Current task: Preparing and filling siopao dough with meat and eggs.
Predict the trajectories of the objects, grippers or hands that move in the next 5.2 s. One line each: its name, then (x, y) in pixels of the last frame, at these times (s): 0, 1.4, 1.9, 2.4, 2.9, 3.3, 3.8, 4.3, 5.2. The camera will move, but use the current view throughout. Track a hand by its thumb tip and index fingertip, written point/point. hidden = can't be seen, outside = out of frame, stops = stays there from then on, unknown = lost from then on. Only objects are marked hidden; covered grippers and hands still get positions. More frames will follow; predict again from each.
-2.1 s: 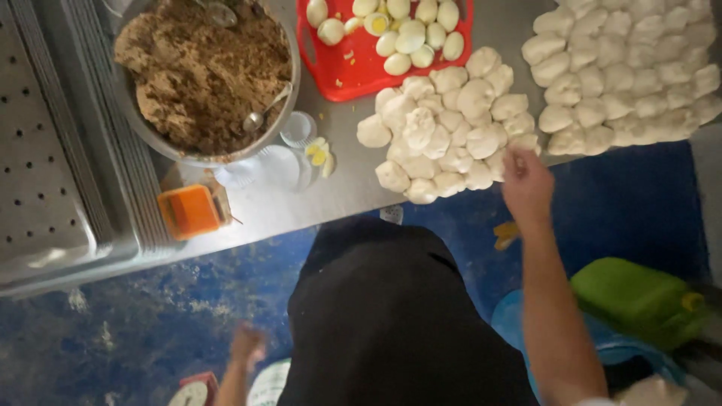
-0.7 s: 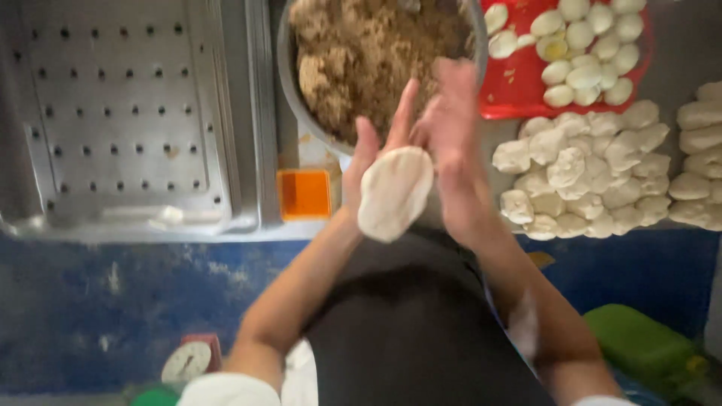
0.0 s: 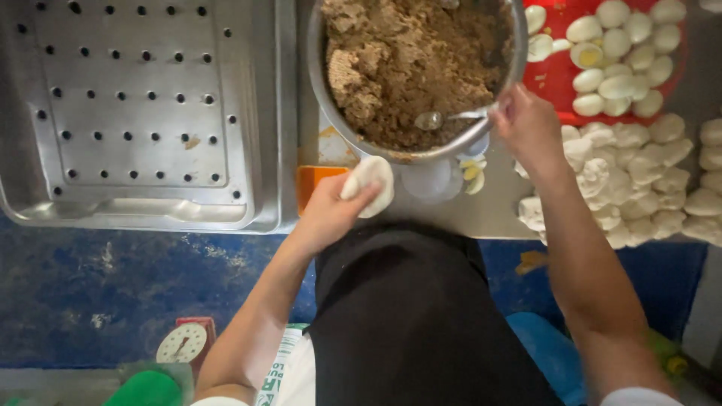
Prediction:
white dough piece (siopao bun): (370, 186) (387, 111) (373, 106) (335, 117) (344, 155) (376, 115) (380, 128) (374, 135) (405, 151)
metal spoon: (451, 116) (407, 114) (400, 116) (415, 118) (401, 129) (416, 118) (413, 135) (420, 133) (463, 111)
boiled egg slice: (469, 169) hidden hidden hidden hidden hidden hidden hidden (484, 162)
left hand: (379, 195)/(383, 189) (362, 107)/(379, 94) (354, 99)/(367, 82) (344, 114)/(332, 94) (338, 147)/(340, 131) (375, 111)/(373, 95) (377, 120)/(372, 105) (377, 125)/(371, 111) (384, 133)/(402, 124)
right hand: (492, 112)/(505, 102) (426, 144)/(418, 121) (440, 128)/(426, 124) (429, 137)/(424, 129) (424, 136)/(414, 136) (429, 166)/(424, 140) (440, 172)/(434, 151) (440, 166)/(435, 147) (482, 166)/(491, 158)

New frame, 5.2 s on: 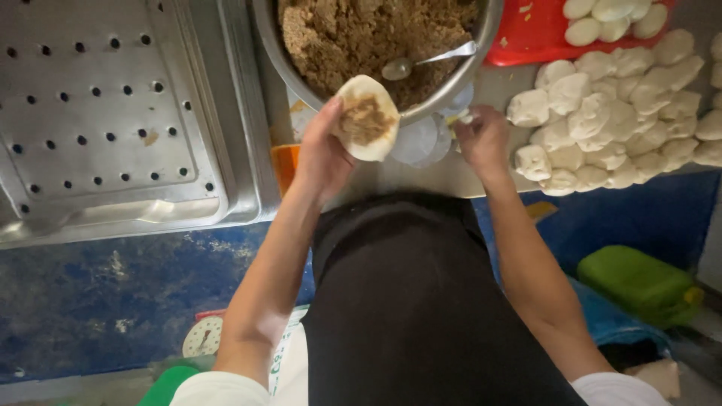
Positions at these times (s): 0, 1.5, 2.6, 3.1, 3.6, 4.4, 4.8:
white dough piece (siopao bun): (365, 117) (378, 109) (401, 134) (406, 148) (397, 121) (393, 117) (369, 130)
boiled egg slice: (463, 120) (376, 118) (392, 139) (396, 133) (399, 128) hidden hidden
left hand: (339, 100)/(360, 88) (386, 123)/(379, 85) (409, 146)/(400, 100) (405, 155)/(416, 114) (380, 124)/(382, 82) (351, 114)/(355, 41) (322, 150)/(365, 101)
right hand: (459, 124)/(468, 115) (423, 136)/(420, 119) (433, 150)/(446, 134) (418, 158)/(427, 132) (406, 142)/(425, 122) (400, 134)/(409, 114) (402, 140)/(396, 119)

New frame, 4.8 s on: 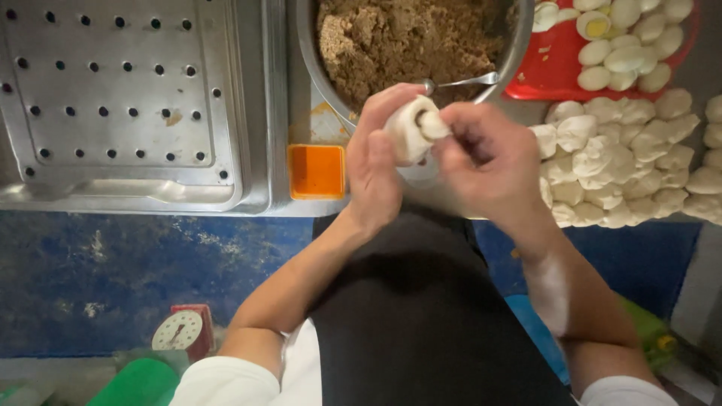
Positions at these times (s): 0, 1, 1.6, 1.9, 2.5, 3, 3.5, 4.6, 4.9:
white dough piece (siopao bun): (415, 129) (408, 132) (415, 133) (418, 135) (417, 183) (412, 142) (249, 144) (221, 121) (205, 141)
white dough piece (siopao bun): (593, 157) (593, 157) (593, 157) (593, 157) (593, 157) (593, 157) hidden (604, 167) (609, 161)
round white paper liner: (425, 171) (425, 171) (425, 171) (425, 171) (425, 171) (325, 162) (219, 152) (220, 112) (207, 133)
left hand: (375, 138)/(414, 102) (372, 97)/(422, 98) (381, 106)/(420, 89) (390, 89)/(434, 106) (395, 146)/(427, 155) (360, 148)/(378, 152) (375, 153)/(388, 158) (219, 106)/(192, 101) (299, 91)/(295, 61)
right hand: (442, 142)/(440, 121) (432, 145)/(437, 125) (433, 134)/(436, 128) (422, 162)/(425, 118) (408, 208)/(423, 153) (413, 161)/(413, 130) (258, 169)/(247, 102) (584, 159)/(600, 154) (584, 154)/(599, 149)

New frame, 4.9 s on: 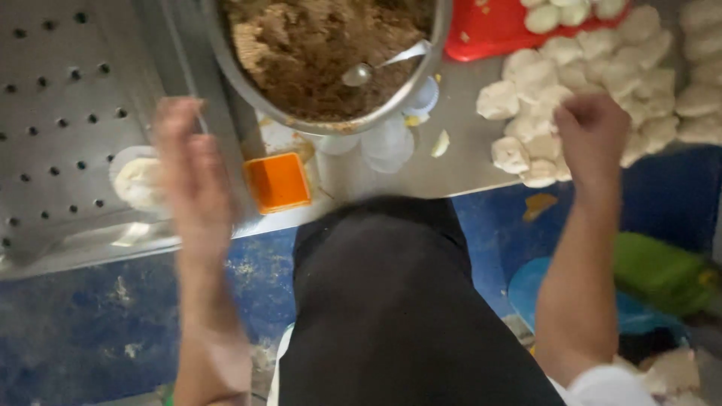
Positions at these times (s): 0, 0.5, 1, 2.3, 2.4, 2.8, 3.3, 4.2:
white dough piece (siopao bun): (575, 117) (393, 178) (356, 223) (283, 186) (283, 166) (256, 158) (286, 179) (243, 127)
metal spoon: (384, 64) (384, 64) (384, 64) (384, 64) (384, 64) (384, 64) (351, 99) (313, 103)
left hand: (204, 131)/(197, 99) (376, 93)/(442, 79) (328, 98)/(401, 71) (355, 159)/(367, 156) (343, 147)/(363, 151) (318, 159)/(335, 149) (338, 184)/(340, 168) (281, 125)/(302, 112)
right hand: (554, 110)/(569, 102) (458, 160)/(458, 153) (366, 210)/(375, 151) (370, 150)/(366, 143) (368, 153)/(355, 163) (426, 74)/(428, 69) (373, 101)/(380, 99) (343, 116)/(336, 106)

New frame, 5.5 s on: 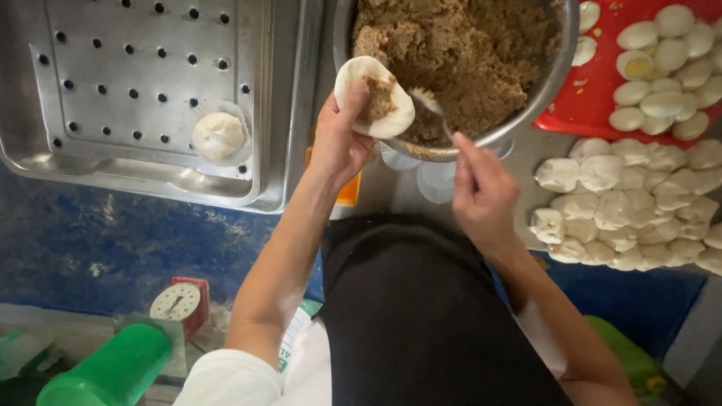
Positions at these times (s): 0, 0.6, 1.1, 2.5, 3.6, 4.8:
white dough piece (siopao bun): (375, 98) (343, 122) (387, 105) (380, 108) (439, 132) (443, 168)
metal spoon: (440, 115) (393, 95) (405, 115) (427, 119) (526, 115) (526, 115)
boiled egg slice: (483, 190) (483, 190) hidden hidden (518, 182) (441, 174)
left hand: (353, 84)/(370, 75) (329, 110)/(343, 97) (364, 97)/(384, 87) (385, 99)/(383, 82) (422, 123)/(434, 108) (453, 185)/(458, 144)
right hand: (455, 162)/(452, 137) (413, 108)/(404, 98) (436, 147)/(429, 130) (451, 165)/(450, 141) (503, 184)/(516, 180) (462, 174)/(464, 159)

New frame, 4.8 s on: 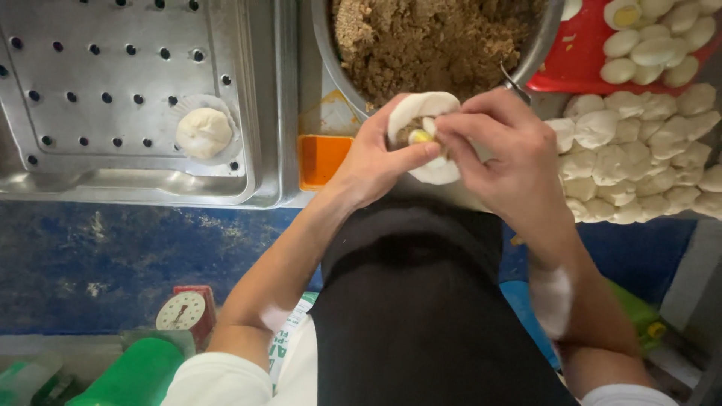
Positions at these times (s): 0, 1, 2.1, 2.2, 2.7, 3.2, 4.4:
white dough piece (siopao bun): (426, 135) (460, 146) (438, 119) (429, 122) (430, 121) (436, 118) (421, 146)
boiled egg slice: (423, 134) (457, 148) (439, 129) (430, 131) hidden hidden hidden
left hand: (439, 153)/(440, 111) (464, 162)/(470, 117) (422, 135)/(422, 73) (419, 118)/(425, 78) (411, 131)/(425, 85) (404, 121)/(429, 93) (397, 99)/(453, 101)
right hand: (446, 138)/(446, 122) (491, 156)/(507, 130) (459, 147)/(463, 135) (446, 148)/(457, 135) (435, 148)/(444, 121) (431, 143)/(447, 116) (440, 151)/(451, 130)

